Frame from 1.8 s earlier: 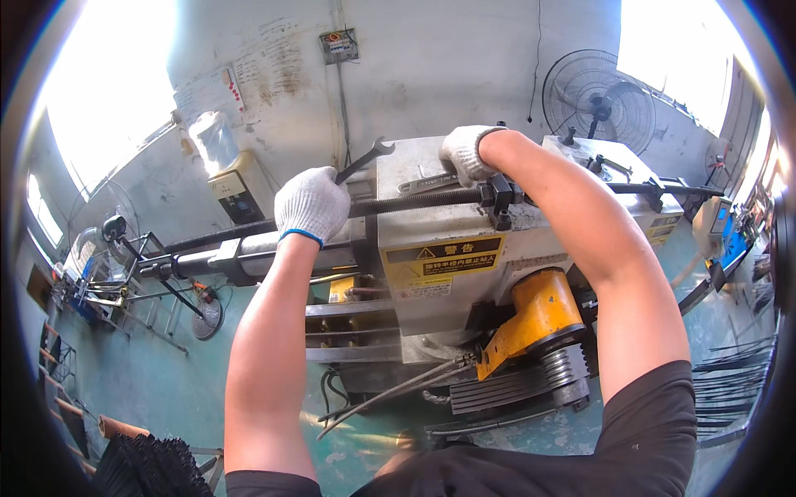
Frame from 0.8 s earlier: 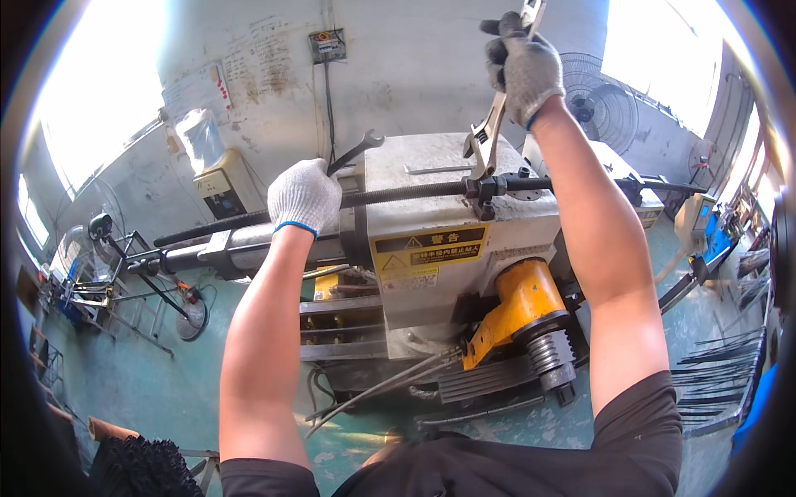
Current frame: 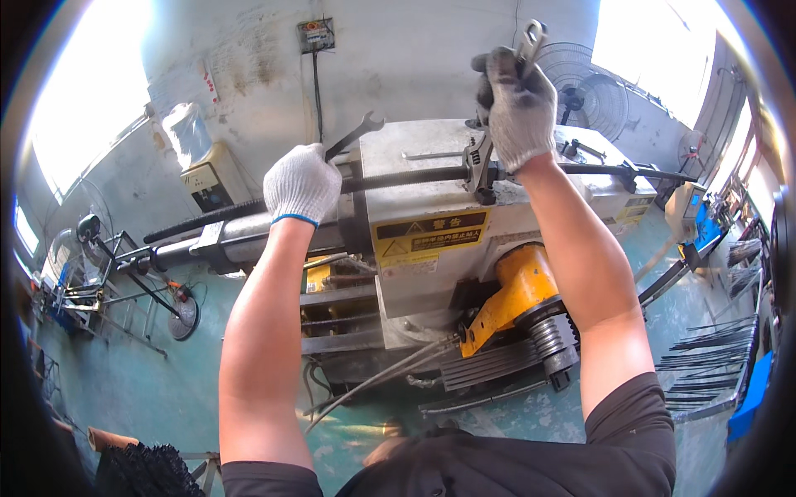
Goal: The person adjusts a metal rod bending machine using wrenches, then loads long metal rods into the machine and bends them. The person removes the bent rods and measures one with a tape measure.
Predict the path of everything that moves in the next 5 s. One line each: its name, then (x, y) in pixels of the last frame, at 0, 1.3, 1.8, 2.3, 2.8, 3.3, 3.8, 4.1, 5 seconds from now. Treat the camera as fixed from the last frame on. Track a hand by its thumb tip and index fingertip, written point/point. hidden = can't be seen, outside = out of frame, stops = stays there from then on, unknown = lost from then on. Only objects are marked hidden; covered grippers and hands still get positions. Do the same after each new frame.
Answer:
dark combination wrench: (335, 150) (327, 152) (324, 152) (325, 151) (324, 152) (324, 155) (332, 157) (328, 153) (212, 263)
large silver adjustable wrench: (504, 106) (527, 160) (534, 139) (594, 151) (579, 160) (551, 146) (600, 137) (481, 86) hidden
left hand: (324, 162)/(318, 163) (321, 162)/(309, 163) (321, 163)/(310, 164) (319, 161)/(310, 161) (325, 160)/(308, 163) (322, 162)/(310, 164) (319, 165)/(312, 165) (323, 162)/(313, 164) (222, 258)/(245, 271)
right hand: (487, 47)/(474, 60) (500, 176)/(502, 149) (521, 122)/(526, 109) (655, 125)/(616, 97) (635, 162)/(608, 126) (587, 96)/(548, 102) (593, 69)/(577, 67) (429, 60)/(434, 61) (314, 194)/(317, 168)

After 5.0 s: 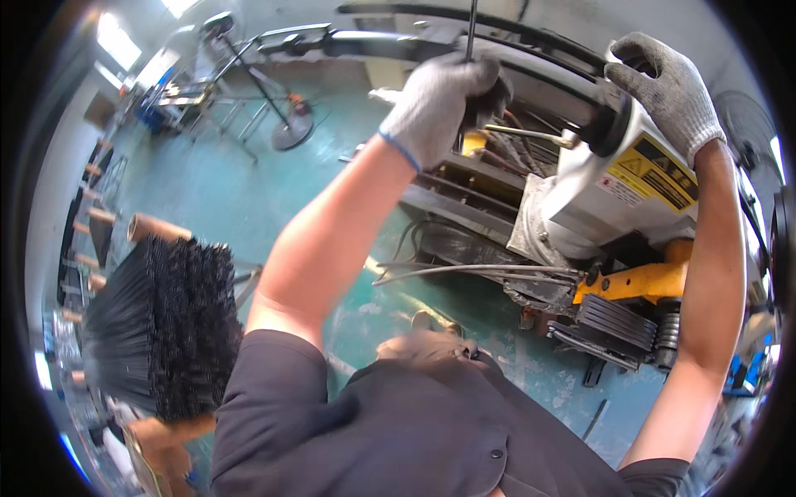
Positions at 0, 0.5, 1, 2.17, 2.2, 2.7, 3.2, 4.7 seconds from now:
dark combination wrench: (469, 52) (336, 205) (292, 164) (331, 57) (333, 55) (388, 25) (448, 21) (534, 158)
left hand: (492, 54)/(504, 84) (342, 203)/(357, 215) (295, 157)/(308, 161) (338, 54)/(333, 65) (340, 52)/(336, 63) (389, 26)/(386, 35) (443, 22)/(442, 29) (578, 95)/(577, 97)
right hand: (618, 70)/(622, 51) (421, 13)/(458, 8) (469, 8)/(494, 21) (367, 204)/(369, 211) (359, 191)/(361, 197) (374, 31)/(381, 40) (432, 22)/(436, 29) (536, 156)/(530, 161)

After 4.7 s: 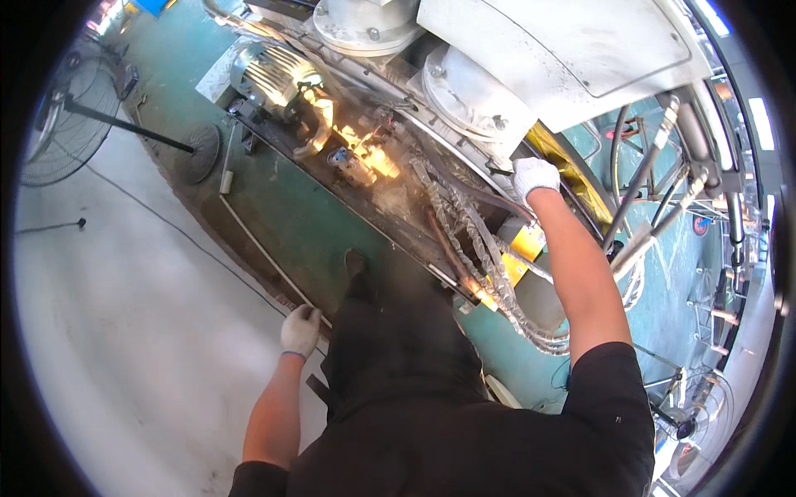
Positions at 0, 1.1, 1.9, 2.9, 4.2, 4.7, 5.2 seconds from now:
dark combination wrench: (516, 175) (514, 195) (519, 193) (501, 157) (519, 185) (507, 160) (501, 154)
left hand: (319, 313)/(316, 313) (335, 308)/(333, 313) (359, 300)/(355, 303) (351, 318)/(349, 322) (363, 306)/(359, 309) (348, 316)/(345, 319) (354, 311)/(351, 316)
right hand: (519, 173)/(521, 174) (520, 208)/(521, 208) (524, 194)/(531, 200) (504, 151)/(508, 154) (525, 188)/(532, 193) (514, 158)/(516, 159) (501, 151)/(505, 154)

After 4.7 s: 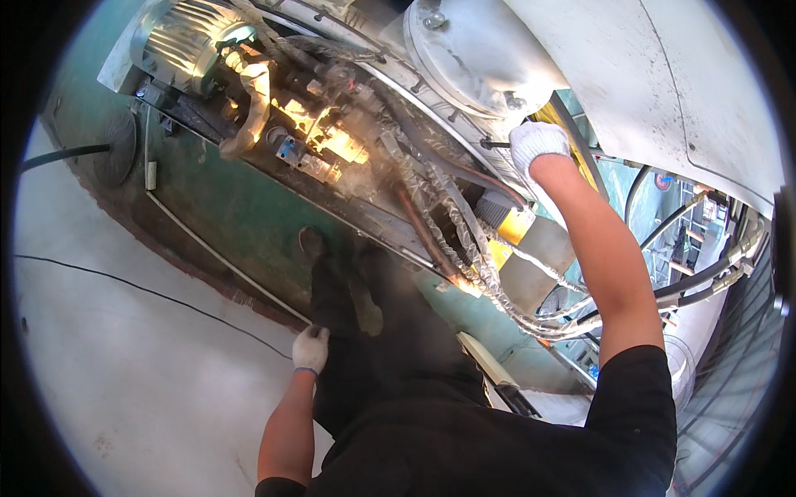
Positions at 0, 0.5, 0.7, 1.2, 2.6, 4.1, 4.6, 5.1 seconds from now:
dark combination wrench: (514, 145) (509, 138) (508, 140) (514, 160) (429, 50) (423, 76) (427, 69) (402, 35)
left hand: (325, 329)/(320, 329) (331, 324)/(327, 326) (331, 322)/(326, 323) (333, 323)/(329, 324) (332, 317)/(330, 320) (336, 304)/(333, 309) stops
right hand: (525, 146)/(524, 144) (510, 136)/(512, 136) (509, 137)/(510, 135) (523, 171)/(525, 171) (448, 49)/(456, 47) (434, 93)/(442, 91) (442, 71)/(456, 74) (410, 22)/(424, 17)

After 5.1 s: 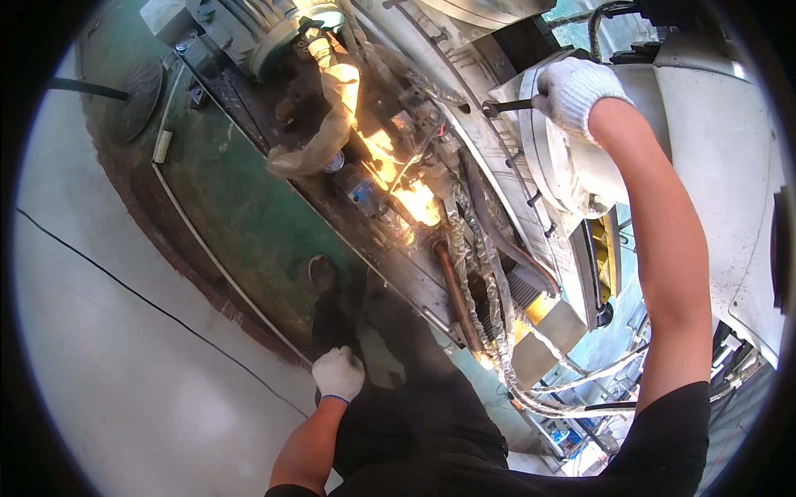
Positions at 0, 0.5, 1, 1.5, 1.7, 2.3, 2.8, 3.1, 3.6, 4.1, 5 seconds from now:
dark combination wrench: (527, 104) (523, 101) (520, 134) (489, 158) (489, 162) (540, 121) (528, 107) (527, 112) (505, 155) (509, 177) (530, 103)
right hand: (544, 96)/(555, 95) (537, 91)/(547, 90) (533, 148)/(547, 155) (479, 171)/(482, 175) (486, 186)/(488, 190) (561, 125)/(564, 124) (544, 105)/(547, 100) (541, 109)/(546, 106) (506, 183)/(513, 185) (511, 203)/(510, 201) (555, 95)/(559, 91)

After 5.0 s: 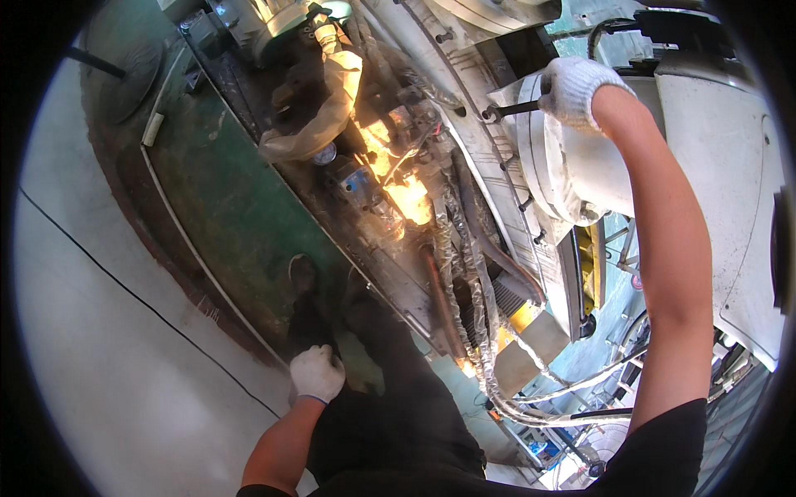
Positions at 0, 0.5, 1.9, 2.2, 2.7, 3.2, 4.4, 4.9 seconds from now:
dark combination wrench: (529, 107) (518, 98) (526, 124) (503, 158) (467, 156) (478, 157) (498, 169) (531, 134)
right hand: (553, 100)/(557, 97) (538, 85)/(538, 79) (538, 125)/(552, 132) (510, 185)/(517, 189) (453, 188)/(465, 181) (468, 182)/(474, 189) (494, 203)/(496, 198) (551, 141)/(560, 144)

